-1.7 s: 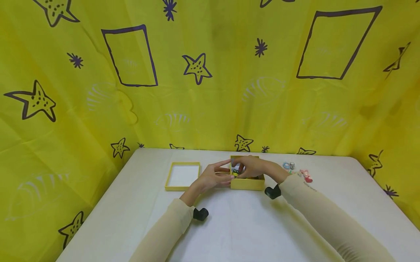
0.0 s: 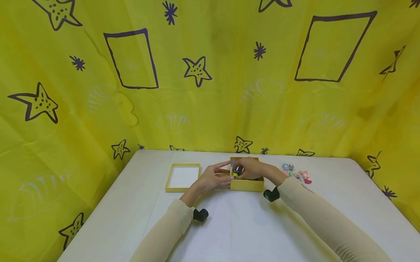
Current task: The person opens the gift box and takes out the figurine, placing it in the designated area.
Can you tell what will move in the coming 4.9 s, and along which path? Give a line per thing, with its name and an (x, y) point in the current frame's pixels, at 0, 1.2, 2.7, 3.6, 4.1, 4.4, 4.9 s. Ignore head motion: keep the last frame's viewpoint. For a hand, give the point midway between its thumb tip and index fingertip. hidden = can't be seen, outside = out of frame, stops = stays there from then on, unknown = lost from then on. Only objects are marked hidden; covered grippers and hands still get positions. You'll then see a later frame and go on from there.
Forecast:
yellow figurine with green base: (236, 173) (240, 160) (256, 159) (272, 166) (278, 173) (282, 176) (285, 182)
right hand: (237, 177) (243, 163) (259, 161) (275, 168) (282, 174) (285, 178) (287, 184)

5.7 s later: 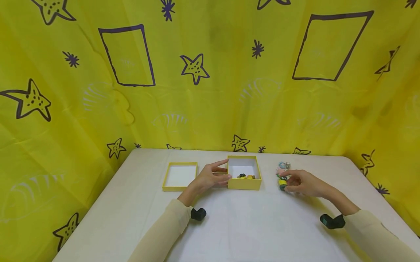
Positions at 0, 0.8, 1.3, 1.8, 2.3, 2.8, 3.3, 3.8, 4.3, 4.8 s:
right hand: (285, 183) (286, 184) (286, 184) (290, 178) (288, 172) (281, 166) (271, 163) (257, 162) (248, 165) (243, 171)

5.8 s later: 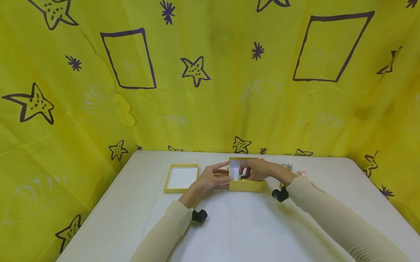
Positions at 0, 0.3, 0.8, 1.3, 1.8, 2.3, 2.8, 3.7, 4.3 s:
yellow figurine with dark goggles: (243, 178) (244, 177) (244, 177) (243, 177) (242, 174) (243, 168) (244, 163) (256, 166) (277, 170)
right hand: (246, 180) (246, 181) (246, 181) (245, 179) (244, 176) (246, 169) (249, 164) (261, 167) (282, 171)

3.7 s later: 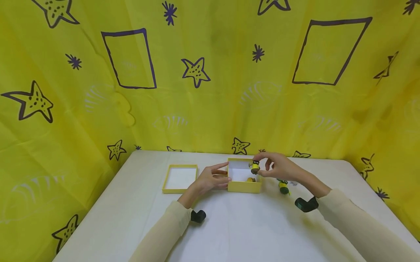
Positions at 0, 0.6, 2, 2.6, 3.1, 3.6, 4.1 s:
yellow figurine with dark goggles: (255, 167) (276, 171) (296, 187) stops
right hand: (260, 168) (281, 172) (301, 187) (299, 189) (299, 189) (299, 189) (300, 184)

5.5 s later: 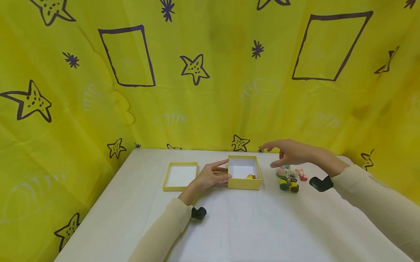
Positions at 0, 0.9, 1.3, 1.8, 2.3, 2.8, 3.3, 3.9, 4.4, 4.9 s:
golden yellow figurine with brown base: (251, 177) (251, 177) (251, 177) (251, 177) (250, 177) (250, 176) (250, 176) (249, 171) (250, 164) (250, 160)
right hand: (268, 159) (251, 167) (248, 173) (250, 176) (253, 178) (253, 179) (253, 179) (251, 173) (252, 166) (253, 161)

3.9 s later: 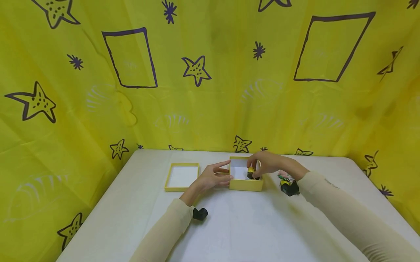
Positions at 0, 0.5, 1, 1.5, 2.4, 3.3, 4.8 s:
golden yellow figurine with brown base: (251, 172) (251, 165) (252, 162) (257, 162) (272, 165) (287, 169) (309, 183)
right hand: (253, 174) (254, 167) (255, 162) (260, 163) (275, 166) (290, 171) (311, 185)

